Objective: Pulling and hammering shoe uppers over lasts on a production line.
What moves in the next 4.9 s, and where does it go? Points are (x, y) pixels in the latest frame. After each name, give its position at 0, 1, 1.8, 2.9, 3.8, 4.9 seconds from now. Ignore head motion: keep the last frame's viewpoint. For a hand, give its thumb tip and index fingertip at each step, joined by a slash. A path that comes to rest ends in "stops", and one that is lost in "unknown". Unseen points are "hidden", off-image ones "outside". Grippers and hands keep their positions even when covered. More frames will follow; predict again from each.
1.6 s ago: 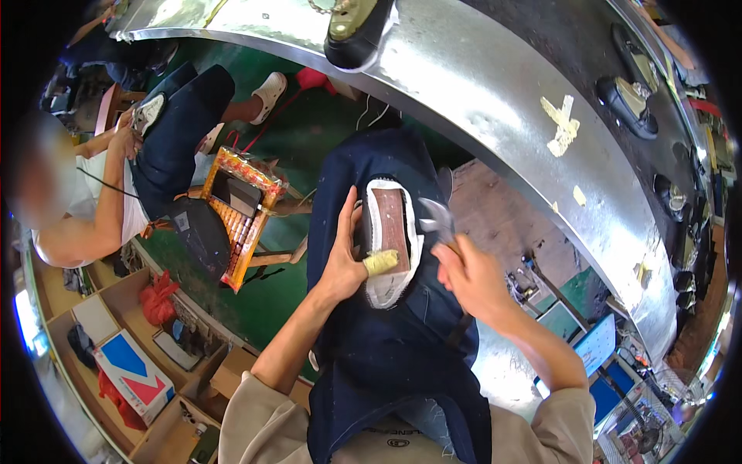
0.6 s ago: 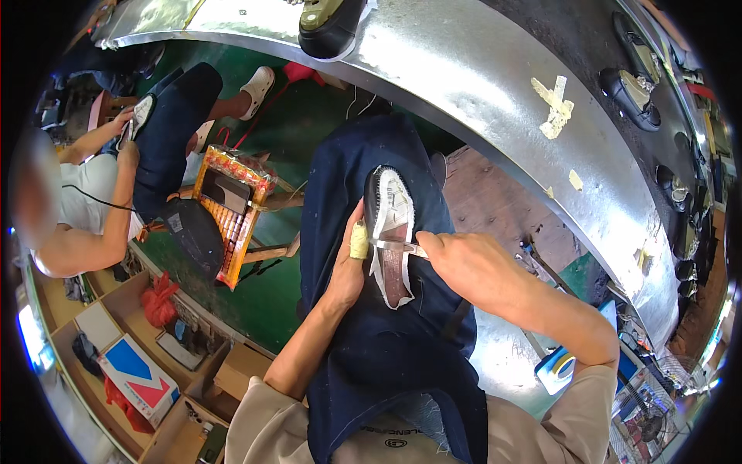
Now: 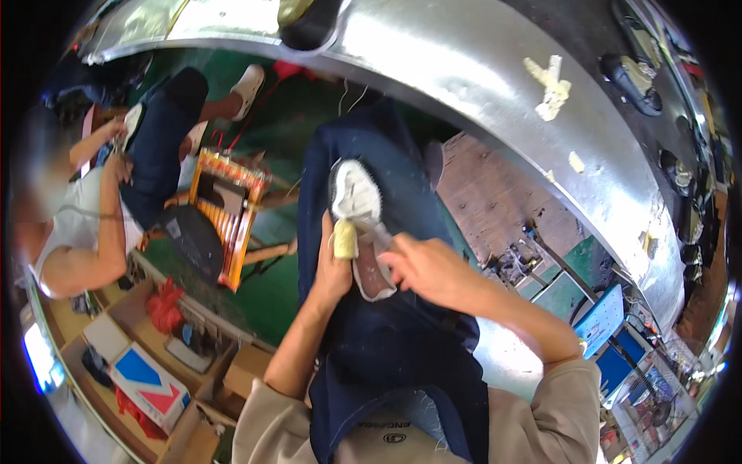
metal lasting pliers: (380, 235) (385, 226) (438, 211) (447, 108) (411, 224) (391, 233)
black loafer on green last: (362, 230) (372, 230) (357, 230) (626, 61) stops
black loafer on green last: (308, 16) (308, 16) (308, 16) (345, 208) (380, 235) (369, 241)
left hand: (345, 228)/(341, 203) (339, 220)/(348, 196) (322, 188)/(354, 171) (295, 162)/(313, 153) (377, 203)/(372, 165) (371, 209)/(374, 178)
right hand: (386, 260)/(403, 261) (397, 245)/(415, 250) (436, 235)/(442, 235) (436, 147)/(438, 127) (419, 247)/(408, 242) (387, 260)/(401, 255)

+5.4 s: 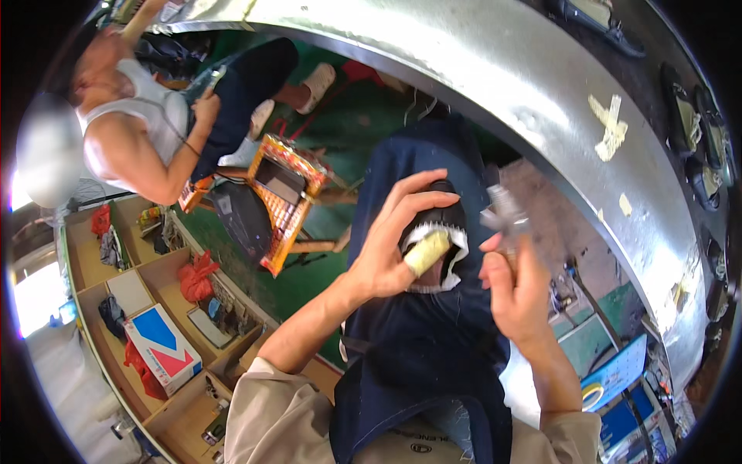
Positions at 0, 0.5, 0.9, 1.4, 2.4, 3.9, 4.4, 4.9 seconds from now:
metal lasting pliers: (507, 220) (478, 255) (496, 233) (468, 263) (437, 244) (446, 226) (498, 190) (475, 225)
black loafer on green last: (432, 238) (411, 258) (409, 261) (440, 238) (417, 232) (433, 232) (424, 231) (423, 216)
left hand: (443, 254)/(447, 201) (381, 293)/(374, 254) (375, 240)/(416, 237) (404, 228)/(417, 207) (418, 247)/(390, 202) (447, 244)/(411, 188) (398, 190)/(412, 180) (442, 262)/(396, 211)
right hand: (473, 267)/(491, 242) (431, 303)/(457, 278) (467, 264)/(471, 252) (472, 279)/(464, 275) (442, 267)/(452, 264) (451, 244)/(459, 225) (489, 217)/(489, 217) (482, 240)/(487, 229)

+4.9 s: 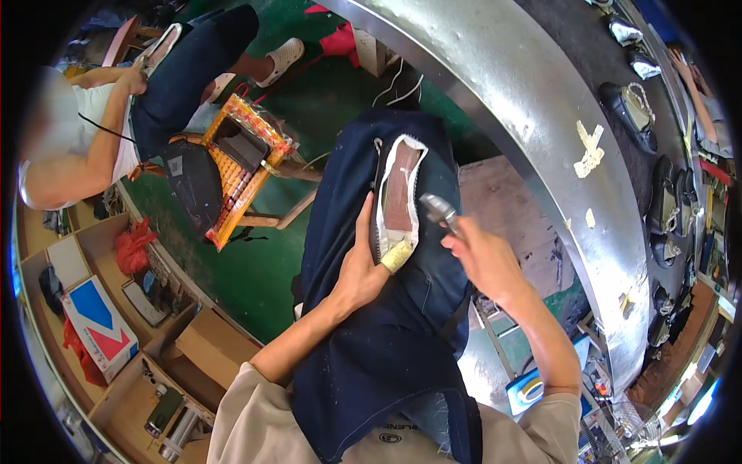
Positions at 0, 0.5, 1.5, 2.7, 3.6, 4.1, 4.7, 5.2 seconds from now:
metal lasting pliers: (444, 217) (411, 229) (406, 235) (393, 217) (408, 239) (553, 189) (604, 156) (604, 156)
black loafer on green last: (398, 201) (403, 203) (399, 217) (388, 214) (382, 235) (366, 223) outside outside
black loafer on green last: hidden hidden hidden hidden (618, 25) (618, 25) (618, 25) (616, 41)
left hand: (407, 249)/(367, 192) (378, 232)/(377, 197) (375, 225)/(375, 196) (394, 239)/(366, 177) (330, 225)/(351, 219) (380, 252)/(337, 206) outside outside
right hand: (450, 233)/(455, 222) (424, 249)/(436, 240) (409, 251)/(425, 249) (393, 234)/(410, 227) (373, 298)/(401, 258) (531, 209)/(544, 200) (603, 77)/(597, 77) (597, 28)/(613, 49)

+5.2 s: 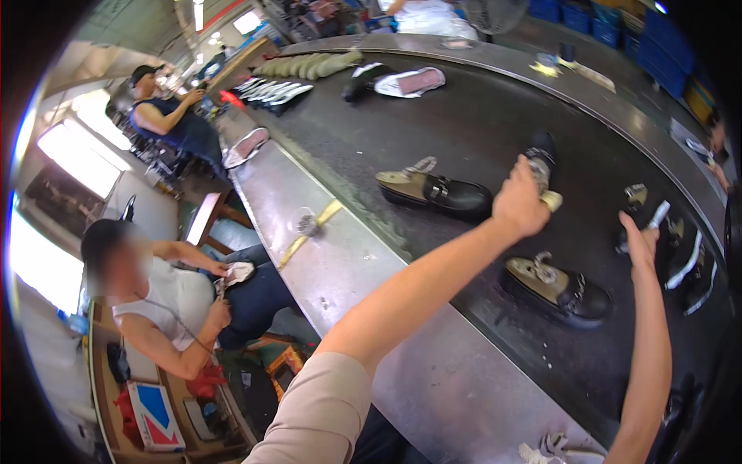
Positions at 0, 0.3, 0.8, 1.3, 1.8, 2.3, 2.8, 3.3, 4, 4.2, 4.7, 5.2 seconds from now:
metal lasting pliers: (562, 448) (562, 448) (562, 448) (562, 448) (562, 448) (580, 429) (578, 428) outside outside outside outside outside
black loafer on green last: (538, 168) (560, 198) stops
black loafer on green last: (641, 220) (611, 272) (432, 348) stops
black loafer on green last: (682, 253) (682, 253) (688, 253) outside outside outside outside outside outside outside outside outside
left hand: (548, 198)/(518, 153) (484, 301)/(463, 217) (418, 382)/(401, 343) (348, 390)/(355, 360) (338, 431)/(375, 435) (400, 441)/(396, 413) (390, 454)/(394, 434) outside/(388, 451) outside/(397, 456) outside/(390, 451) outside/(390, 457) (371, 456)/(387, 438)
right hand: (621, 213)/(643, 218) (649, 310)/(635, 261) (675, 262)/(698, 254) (545, 435)/(590, 367) (457, 440)/(473, 425) (558, 449)/(585, 433) (569, 439)/(586, 424) outside outside outside outside outside

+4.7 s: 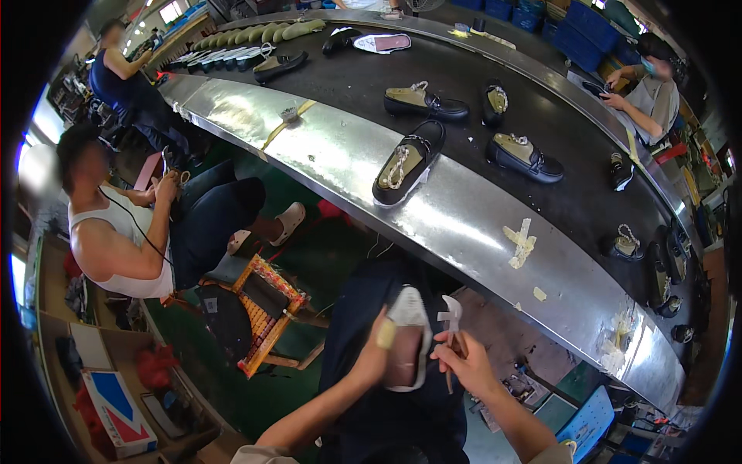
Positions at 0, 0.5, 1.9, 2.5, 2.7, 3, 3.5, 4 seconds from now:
metal lasting pliers: (452, 322) (418, 347) (400, 332) (397, 340) (399, 349) (403, 341) (402, 335) (412, 313)
left hand: (389, 332)/(396, 315) (375, 328)/(382, 311) (393, 349)/(365, 313) (404, 363)/(364, 312) (405, 369)/(363, 316) (406, 367)/(364, 312) (374, 327)/(381, 314) (395, 335)/(378, 311)
right hand: (440, 348)/(438, 341) (425, 359)/(422, 364) (404, 342)/(412, 331) (401, 353)/(411, 343) (400, 357)/(409, 350) (404, 358)/(411, 351) (408, 351)/(413, 357) (409, 336)/(418, 330)

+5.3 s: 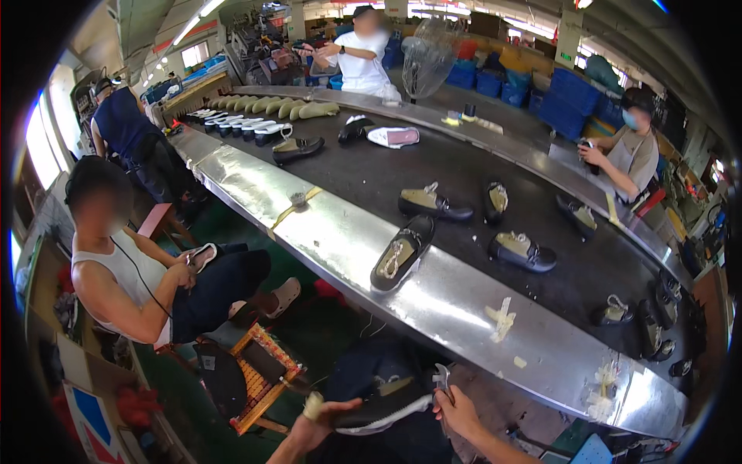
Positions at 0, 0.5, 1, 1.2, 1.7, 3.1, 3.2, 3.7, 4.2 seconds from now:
metal lasting pliers: (443, 384) (413, 390) (395, 421) (379, 420) (385, 432) (402, 415) (404, 414) (392, 387) (416, 389)
black loafer on green last: (383, 406) (396, 386) (393, 402) (378, 402) (376, 404) (393, 421) (390, 418) (388, 416) (379, 411)
left hand: (332, 400)/(356, 395) (403, 425)/(369, 387) (369, 424)/(376, 408) (355, 414)/(379, 411) (374, 412)/(384, 414) (376, 411)/(368, 389) (380, 415)/(370, 386) (390, 415)/(368, 380) (392, 436)/(357, 383)
right hand: (437, 393)/(435, 396) (422, 401)/(425, 397) (417, 435)/(413, 427) (393, 436)/(395, 430) (389, 447)/(400, 445) (405, 432)/(418, 428) (404, 429)/(415, 429) (393, 401)/(406, 397) (390, 431)/(403, 407)

